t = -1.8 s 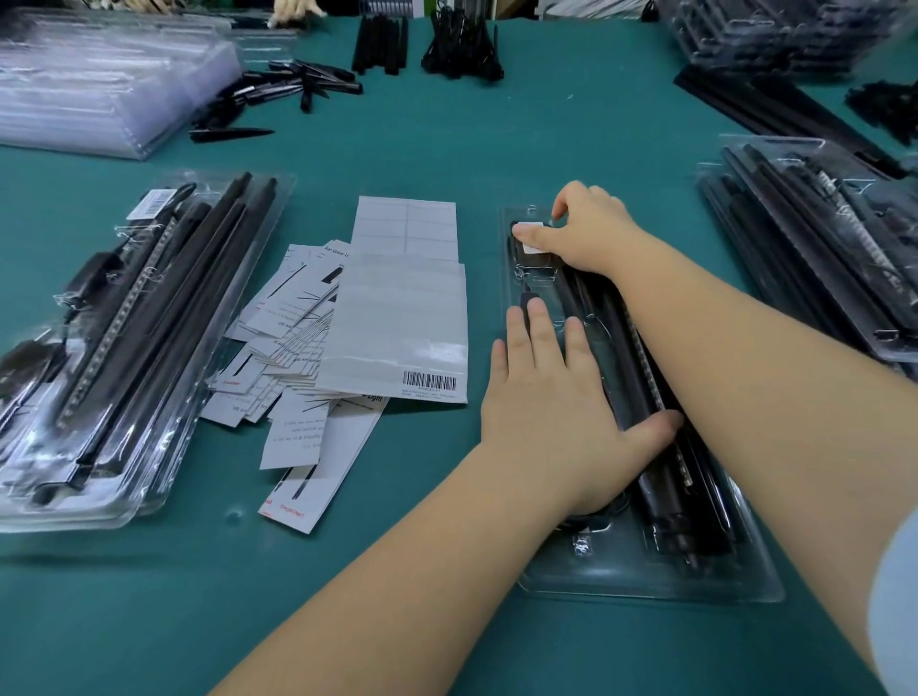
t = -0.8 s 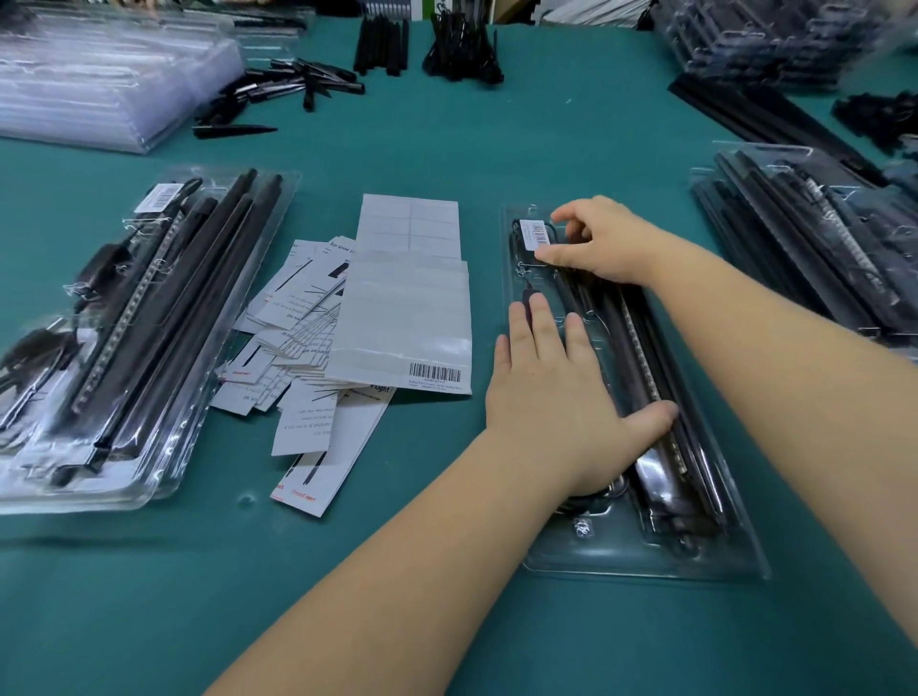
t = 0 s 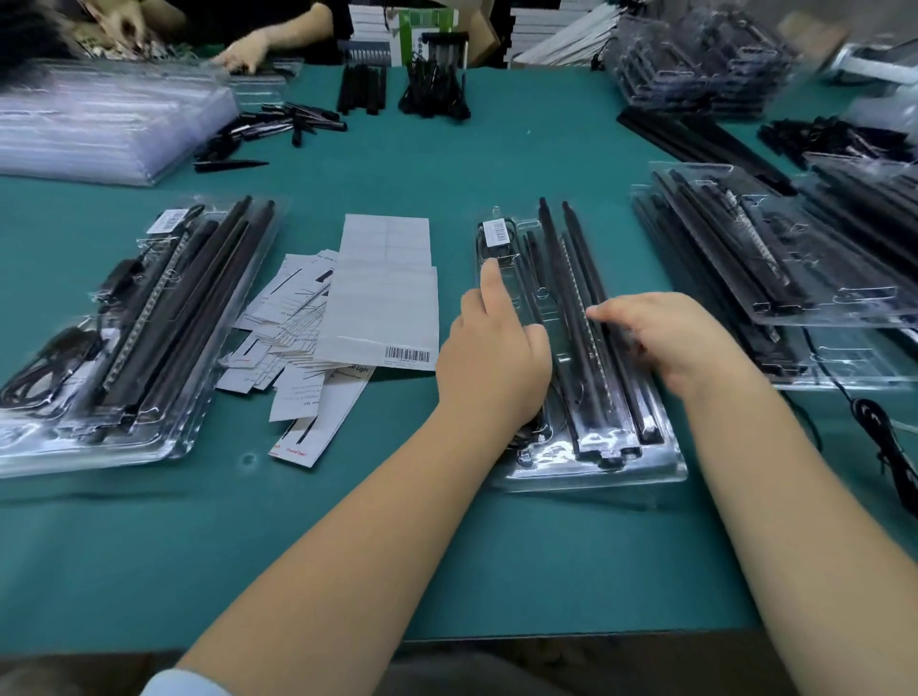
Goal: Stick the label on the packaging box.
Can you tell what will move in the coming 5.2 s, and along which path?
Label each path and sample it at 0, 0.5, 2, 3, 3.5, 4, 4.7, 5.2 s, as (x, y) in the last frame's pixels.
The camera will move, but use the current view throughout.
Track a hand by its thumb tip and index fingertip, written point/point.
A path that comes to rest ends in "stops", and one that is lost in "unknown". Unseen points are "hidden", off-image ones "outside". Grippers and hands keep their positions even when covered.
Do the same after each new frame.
clear plastic package with barcode label: (567, 337) (568, 322) (633, 269) (625, 256) (609, 270) (591, 264) (534, 283) (524, 300)
left hand: (523, 318)/(488, 250) (519, 310)/(458, 272) (545, 306)/(577, 318) (559, 322)/(566, 349) (521, 307)/(551, 333) (537, 301)/(531, 336) (542, 303)/(512, 335) (532, 309)/(521, 329)
right hand: (579, 311)/(593, 312) (568, 327)/(602, 290) (651, 274)/(647, 268) (631, 274)/(650, 253) (618, 278)/(645, 250) (622, 261)/(615, 277) (518, 339)/(516, 357) (500, 355)/(496, 378)

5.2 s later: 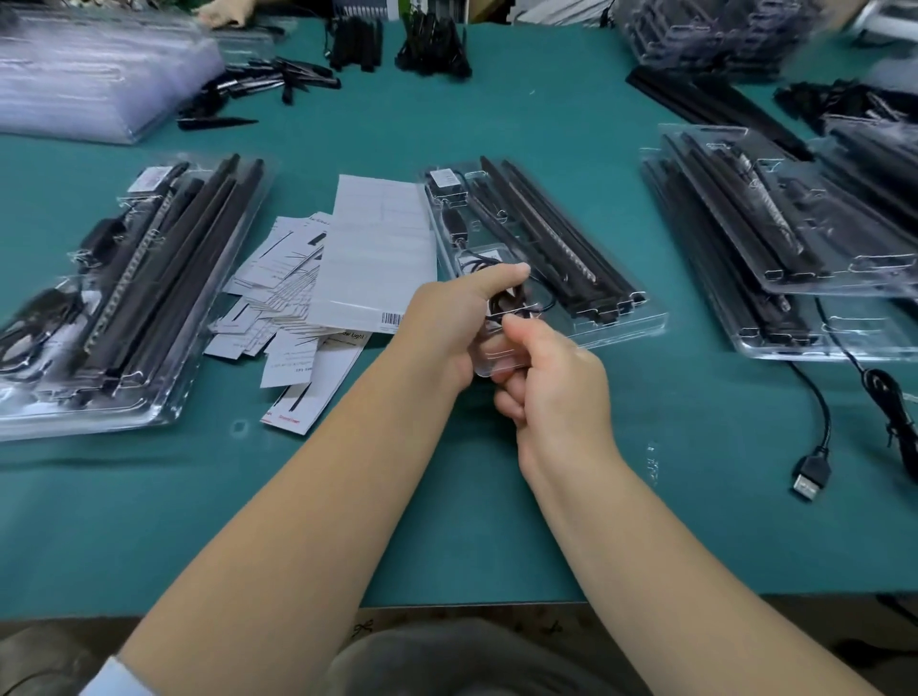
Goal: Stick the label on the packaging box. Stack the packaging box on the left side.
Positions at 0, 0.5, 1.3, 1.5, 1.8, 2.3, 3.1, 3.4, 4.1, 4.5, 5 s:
clear plastic package with barcode label: (528, 258) (511, 236) (308, 183) (291, 182) (226, 249) (113, 266) (129, 259) stops
clear plastic package with black rods: (782, 205) (782, 205) (782, 205) (782, 205) (782, 205) (782, 205) (782, 205) (782, 205) (758, 212) (727, 224) (657, 235)
black USB data cable: (894, 412) (894, 412) (894, 412) (894, 412) (894, 412) (894, 412) (894, 412) (894, 412) (894, 412) (845, 414) (800, 415)
left hand: (534, 273)/(523, 295) (517, 257)/(500, 277) (271, 239)/(251, 234) (229, 240)/(228, 159) (111, 268)/(112, 239) outside (82, 243)/(95, 217) (461, 298)/(460, 278) (513, 304)/(528, 299) (648, 316)/(649, 308) (681, 262)/(661, 280)
right hand: (500, 320)/(496, 344) (481, 289)/(460, 325) (387, 228)/(378, 226) (403, 247)/(418, 228) (248, 290)/(306, 257) (93, 295)/(174, 306) (347, 235)/(374, 229) (530, 241)/(534, 220) (737, 282)/(801, 244) (694, 298)/(729, 277) (842, 281)/(821, 250)

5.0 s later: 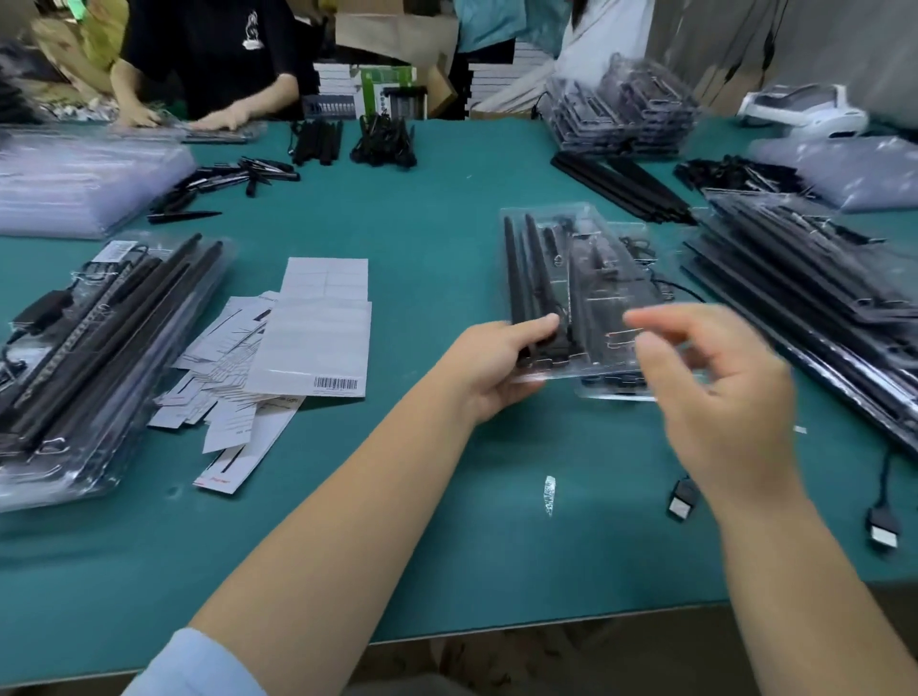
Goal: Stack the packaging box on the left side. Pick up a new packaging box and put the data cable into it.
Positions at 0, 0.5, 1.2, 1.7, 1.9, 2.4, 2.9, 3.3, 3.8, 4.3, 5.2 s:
clear plastic package with black rods: (581, 291) (527, 220) (377, 228) (378, 323) (393, 331) (410, 327) (408, 329) (404, 323) (393, 311) (391, 302) (396, 307)
black USB data cable: (694, 442) (665, 449) (505, 344) (482, 390) (492, 364) (508, 356) (505, 353) (521, 381) (483, 384) (470, 397) (499, 382)
left hand: (561, 321)/(549, 336) (489, 323)/(491, 323) (356, 284)/(359, 302) (373, 352)/(352, 370) (357, 358)/(334, 382) (394, 362)/(362, 330) (460, 412)/(442, 347) (440, 375)/(435, 325) (399, 341)/(399, 301) (398, 336)/(401, 297) (441, 375)/(428, 325)
right hand: (646, 334)/(625, 312) (718, 279)/(706, 267) (501, 282)/(482, 290) (461, 353)/(495, 310) (475, 365)/(508, 309) (488, 360)/(513, 310) (499, 352)/(510, 314) (523, 357)/(528, 323) (482, 374)/(467, 393) (459, 390)/(458, 351) (545, 404)/(532, 404)

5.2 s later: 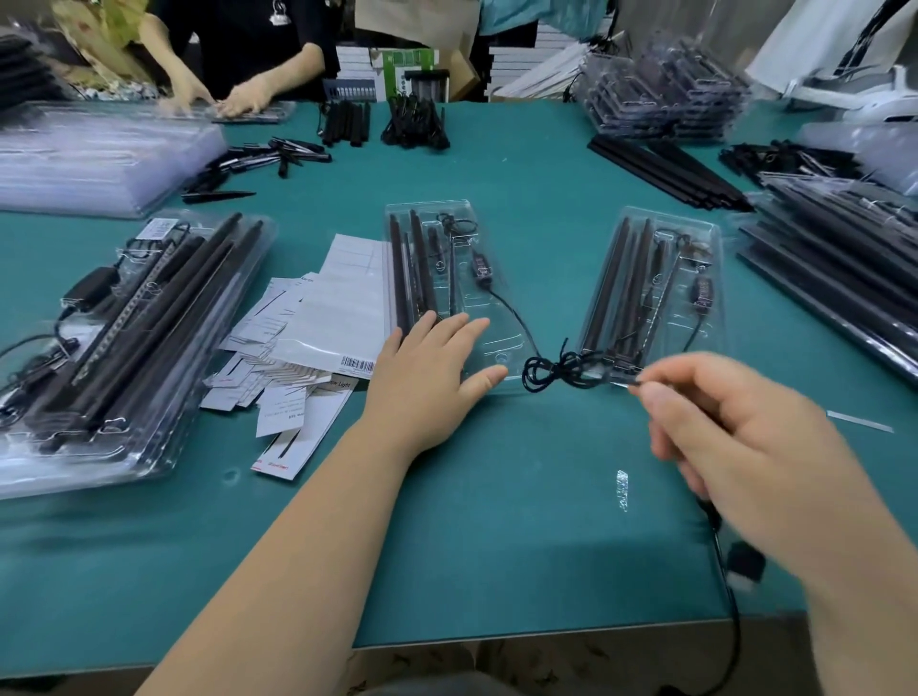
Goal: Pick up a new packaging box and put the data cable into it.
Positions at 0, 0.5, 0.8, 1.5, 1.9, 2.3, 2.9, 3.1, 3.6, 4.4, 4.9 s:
clear plastic package with black rods: (452, 290) (440, 282) (451, 285) (451, 285) (451, 285) (451, 285) (437, 283) stops
black USB data cable: (574, 370) (510, 342) (542, 348) (539, 367) (528, 389) (539, 411) (491, 428) (485, 422) (575, 368) (482, 342) (478, 317)
left hand: (499, 362)/(482, 310) (501, 366)/(484, 315) (504, 360)/(485, 326) (548, 384)/(567, 356) (531, 400)/(559, 373) (521, 412)/(578, 389) (484, 369)/(477, 310) (475, 348)/(480, 303) (471, 331)/(490, 279) (476, 298)/(465, 343) (491, 323)/(473, 292)
right hand: (645, 393)/(630, 393) (517, 287)/(501, 260) (583, 261)/(562, 253) (558, 291)/(543, 329) (523, 342)/(527, 334) (550, 352)/(521, 342) (480, 363)/(521, 400) (465, 366)/(532, 402) (559, 339)/(569, 379) (475, 334)/(471, 338) (523, 320)/(503, 286)

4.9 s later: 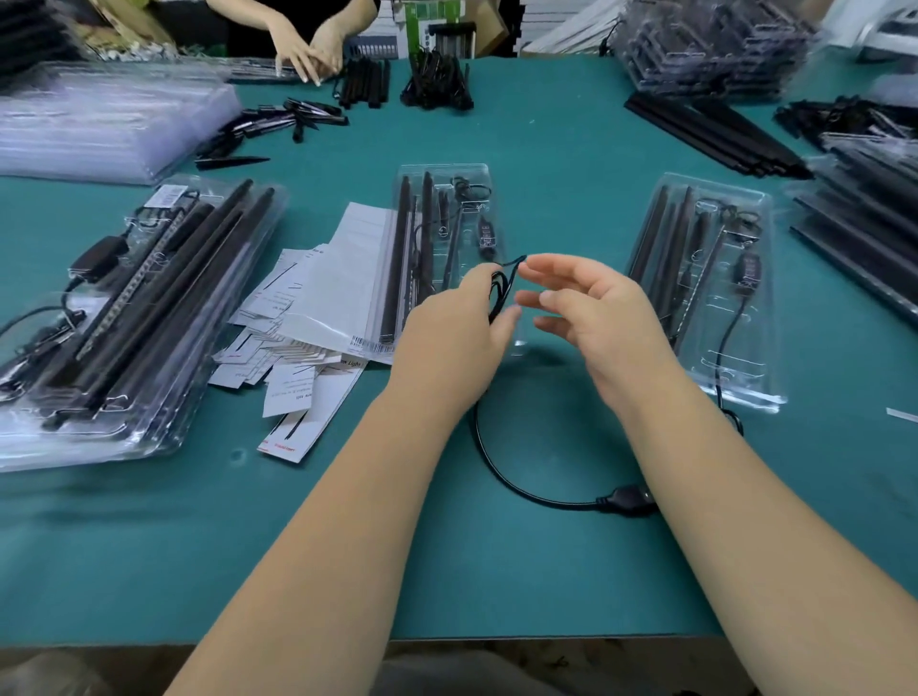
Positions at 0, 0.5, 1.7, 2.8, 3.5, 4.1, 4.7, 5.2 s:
black USB data cable: (498, 294) (493, 301) (502, 274) (507, 280) (510, 298) (520, 318) (560, 323) (596, 326)
left hand: (511, 302)/(492, 267) (510, 289)/(521, 314) (486, 261)/(505, 286) (504, 265)/(517, 307) (496, 254)/(531, 289) (522, 272)/(551, 297) (540, 318)/(570, 267) (562, 320)/(564, 289)
right hand: (546, 299)/(526, 261) (523, 283)/(505, 265) (487, 370)/(470, 375) (534, 258)/(540, 257) (504, 300)/(505, 298) (513, 265)/(503, 324) (578, 264)/(553, 293) (601, 257)/(586, 280)

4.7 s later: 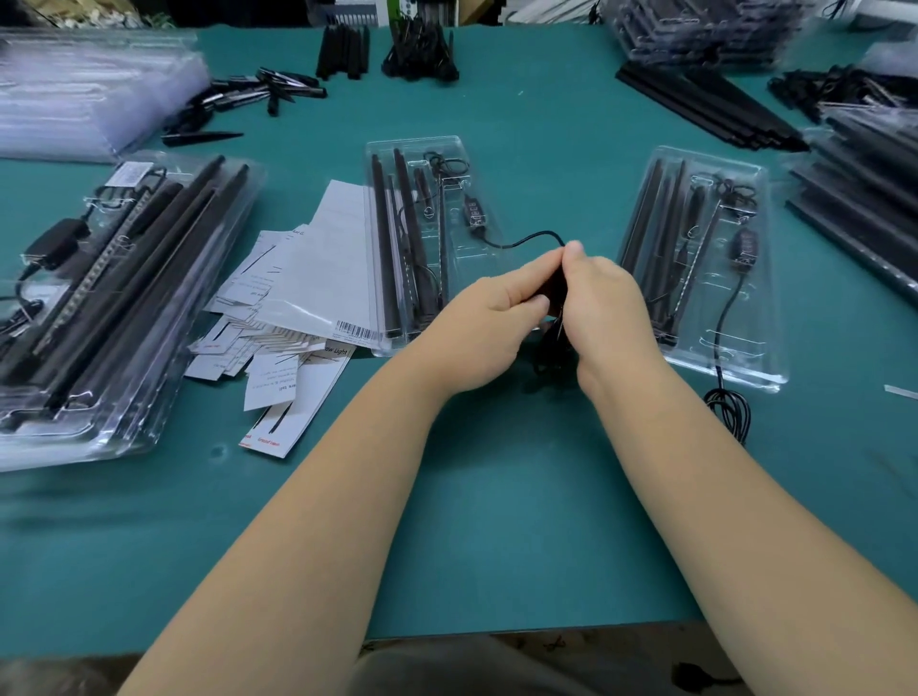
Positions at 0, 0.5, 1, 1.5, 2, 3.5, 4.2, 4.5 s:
clear plastic package with black rods: (430, 237) (430, 237) (440, 242) (454, 290) (458, 296) (461, 297) (462, 298) (468, 302)
black USB data cable: (555, 304) (592, 307) (599, 284) (592, 287) (569, 310) (621, 341) (594, 339) (610, 315)
left hand: (534, 299)/(565, 245) (558, 301)/(560, 269) (548, 329)/(525, 276) (566, 326)/(541, 352) (583, 320)/(569, 290) (588, 337)/(576, 318) (615, 400)/(577, 322) (560, 453)/(514, 312)
right hand: (573, 242)/(548, 273) (597, 234)/(581, 259) (562, 224)/(580, 263) (594, 216)/(600, 239) (596, 210)/(576, 258) (584, 335)/(587, 373) (582, 332)/(596, 367) (605, 303)/(605, 333)

